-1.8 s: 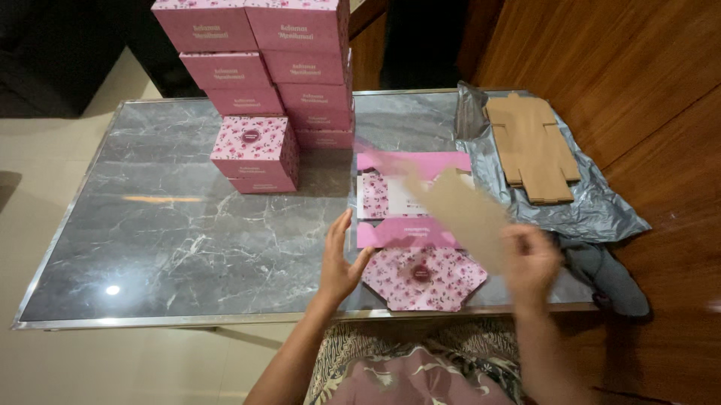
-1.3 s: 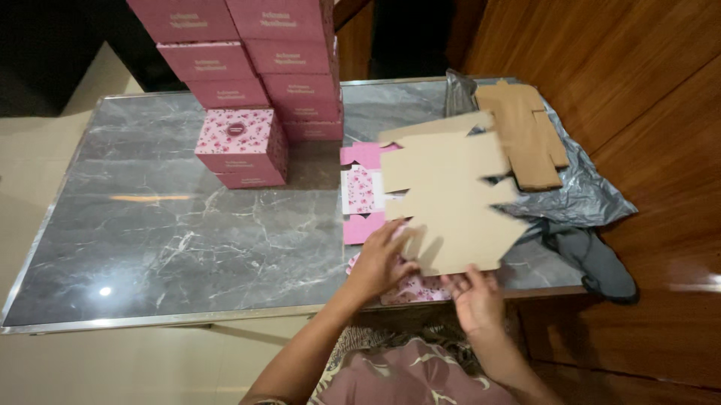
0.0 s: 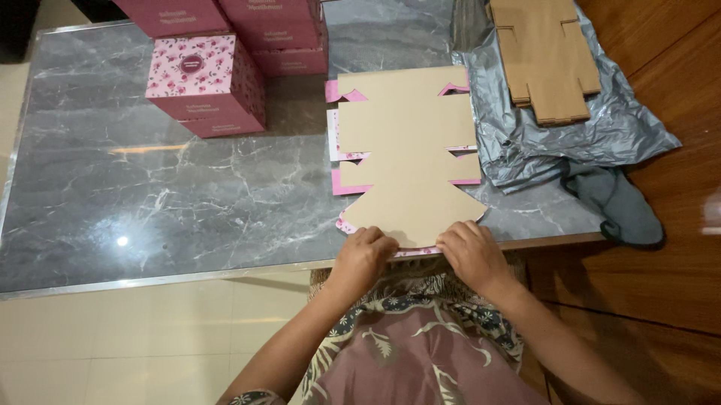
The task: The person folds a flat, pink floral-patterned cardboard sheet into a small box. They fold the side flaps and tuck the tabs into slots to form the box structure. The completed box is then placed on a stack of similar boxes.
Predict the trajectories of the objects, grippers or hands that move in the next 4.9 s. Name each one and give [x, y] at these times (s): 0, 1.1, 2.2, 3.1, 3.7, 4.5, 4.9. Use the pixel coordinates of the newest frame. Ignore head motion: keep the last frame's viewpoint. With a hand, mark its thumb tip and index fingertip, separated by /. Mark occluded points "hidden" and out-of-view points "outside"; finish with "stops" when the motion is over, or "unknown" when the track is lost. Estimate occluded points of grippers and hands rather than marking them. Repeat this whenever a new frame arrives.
pink floral cardboard box sheet: [409, 155] [408, 156] [411, 163] [409, 157] [405, 147] [396, 136] [397, 135]
left hand: [391, 250]/[392, 246] [407, 293]/[405, 237] [445, 277]/[454, 233] [373, 243]/[377, 199] [375, 186]/[354, 167] [399, 172]/[408, 137] [402, 167]/[394, 132]
right hand: [439, 246]/[443, 243] [410, 276]/[422, 232] [492, 232]/[507, 204] [479, 185]/[479, 182] [416, 189]/[402, 170] [406, 181]/[405, 149] [428, 182]/[447, 144]

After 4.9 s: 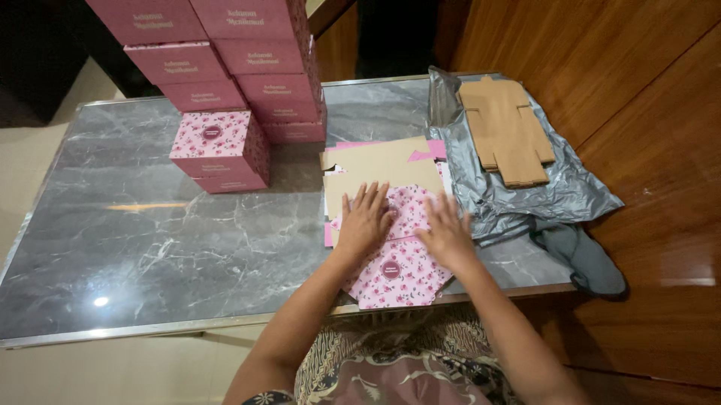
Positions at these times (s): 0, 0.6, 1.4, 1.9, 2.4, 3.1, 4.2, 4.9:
pink floral cardboard box sheet: [386, 188] [387, 206] [394, 242] [396, 222] [396, 226] [391, 219] [394, 224] [392, 245]
left hand: [392, 214]/[384, 185] [381, 268]/[399, 266] [347, 302]/[353, 264] [356, 256]/[356, 263] [356, 250]/[351, 256] [397, 303]/[385, 248] [365, 265]/[356, 226] [343, 290]/[336, 298]
right hand: [414, 228]/[430, 196] [448, 242]/[445, 236] [454, 246]/[456, 238] [433, 197]/[433, 191] [408, 271]/[396, 261] [386, 278]/[382, 225] [449, 250]/[483, 213] [398, 212]/[394, 179]

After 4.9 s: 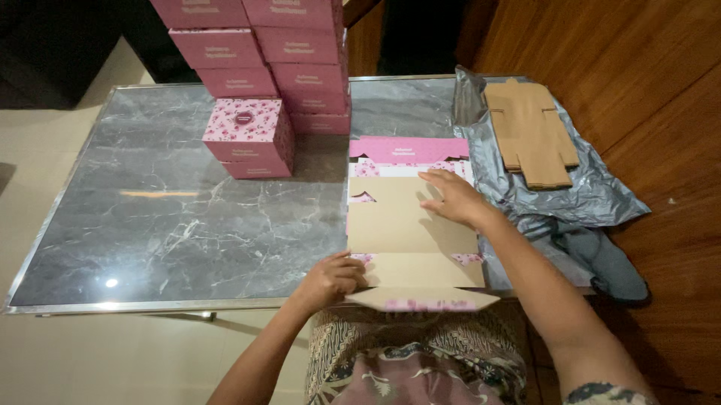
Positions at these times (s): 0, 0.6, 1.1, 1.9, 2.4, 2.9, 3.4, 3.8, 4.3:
pink floral cardboard box sheet: [415, 239] [414, 241] [413, 247] [411, 263] [411, 261] [417, 271] [413, 276] [416, 268] [414, 269]
left hand: [363, 281]/[355, 288] [405, 258]/[407, 223] [409, 252]/[408, 220] [410, 240]/[400, 201] [411, 243]/[399, 203] [374, 215]/[374, 207] [404, 221]/[413, 199] [423, 230]/[424, 197] [422, 231]/[426, 200]
right hand: [423, 206]/[420, 173] [413, 199]/[409, 167] [412, 184]/[415, 175] [412, 239]/[406, 209] [408, 237]/[413, 205] [470, 243]/[501, 206] [456, 211]/[470, 178] [461, 197]/[466, 165] [445, 182]/[448, 181]

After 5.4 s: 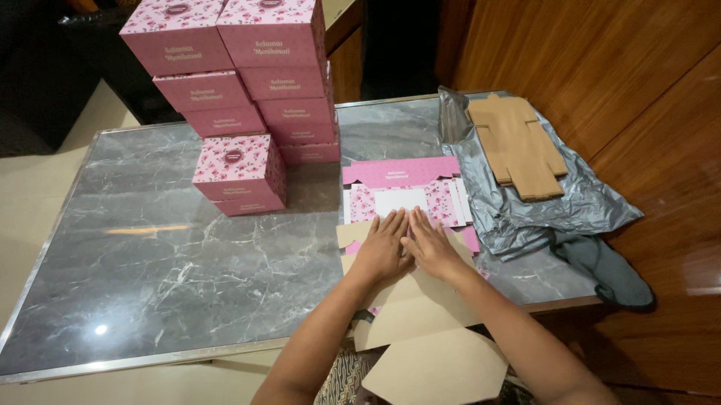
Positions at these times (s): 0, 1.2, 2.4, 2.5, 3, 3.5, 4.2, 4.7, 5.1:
pink floral cardboard box sheet: [417, 297] [411, 298] [412, 296] [413, 294] [417, 294] [424, 297] [422, 311] [424, 298] [417, 305]
left hand: [413, 255]/[407, 214] [329, 246]/[310, 228] [423, 244]/[387, 215] [421, 243]/[387, 215] [432, 290]/[425, 246] [444, 290]/[424, 247] [452, 301]/[437, 257] [443, 284]/[433, 246] [412, 258]/[412, 226]
right hand: [403, 242]/[414, 212] [393, 256]/[395, 224] [393, 261]/[382, 228] [394, 260]/[383, 230] [473, 251]/[474, 232] [479, 260]/[479, 240] [472, 281]/[473, 256] [439, 280]/[454, 246] [413, 299]/[429, 252]

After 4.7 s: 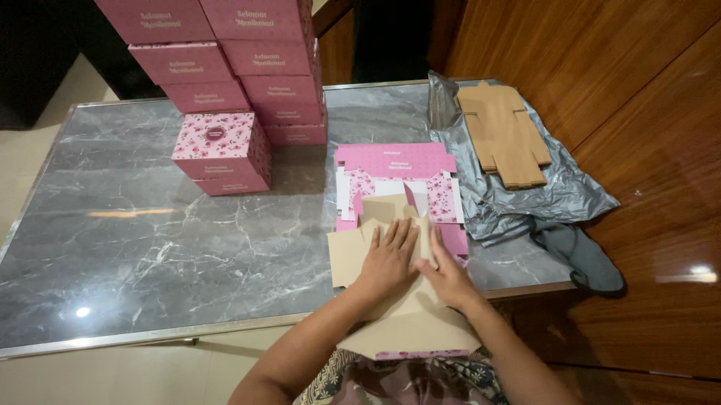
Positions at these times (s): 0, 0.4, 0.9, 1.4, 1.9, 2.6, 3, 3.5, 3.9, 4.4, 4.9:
pink floral cardboard box sheet: [402, 277] [395, 284] [392, 282] [381, 281] [383, 281] [384, 277] [392, 261] [397, 248] stops
left hand: [420, 263]/[412, 226] [391, 238]/[391, 206] [368, 239]/[364, 213] [295, 253]/[310, 241] [355, 261]/[343, 232] [393, 259]/[378, 217] [402, 254]/[380, 210] [425, 269]/[407, 216] [424, 271]/[407, 219] [408, 258]/[399, 215] [388, 242]/[375, 204]
right hand: [417, 259]/[433, 227] [391, 278]/[408, 232] [393, 266]/[411, 223] [372, 270]/[365, 244] [367, 269]/[359, 243] [384, 271]/[379, 229] [435, 254]/[430, 239] [454, 259]/[464, 227] [459, 241]/[460, 220] [413, 268]/[420, 238] [392, 276]/[405, 233]

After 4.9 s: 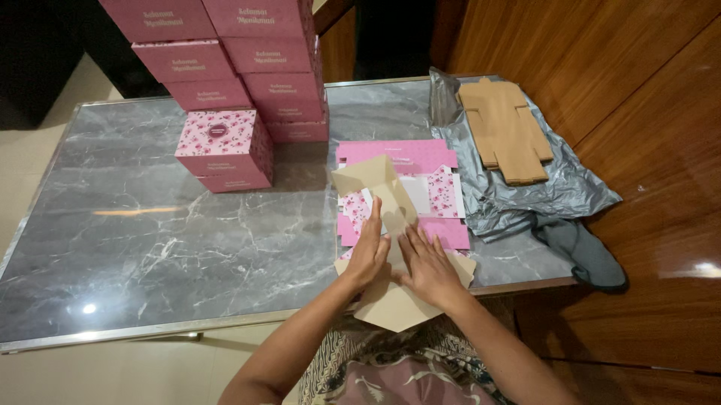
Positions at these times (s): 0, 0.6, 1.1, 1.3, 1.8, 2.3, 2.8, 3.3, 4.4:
pink floral cardboard box sheet: [391, 245] [389, 243] [391, 224] [389, 229] [388, 238] [385, 233] [380, 230] [387, 224] [382, 223]
left hand: [387, 237]/[373, 199] [360, 226]/[364, 185] [343, 235]/[337, 233] [344, 256]/[336, 252] [353, 284]/[351, 276] [380, 283]/[384, 267] [409, 308]/[403, 265] [428, 288]/[415, 252] [423, 258]/[417, 254]
right hand: [390, 271]/[403, 228] [434, 303]/[433, 268] [462, 283]/[447, 256] [434, 295]/[418, 271] [423, 287]/[413, 274] [421, 272]/[408, 262] [406, 252]/[399, 223] [468, 266]/[445, 252] [448, 258]/[449, 246]

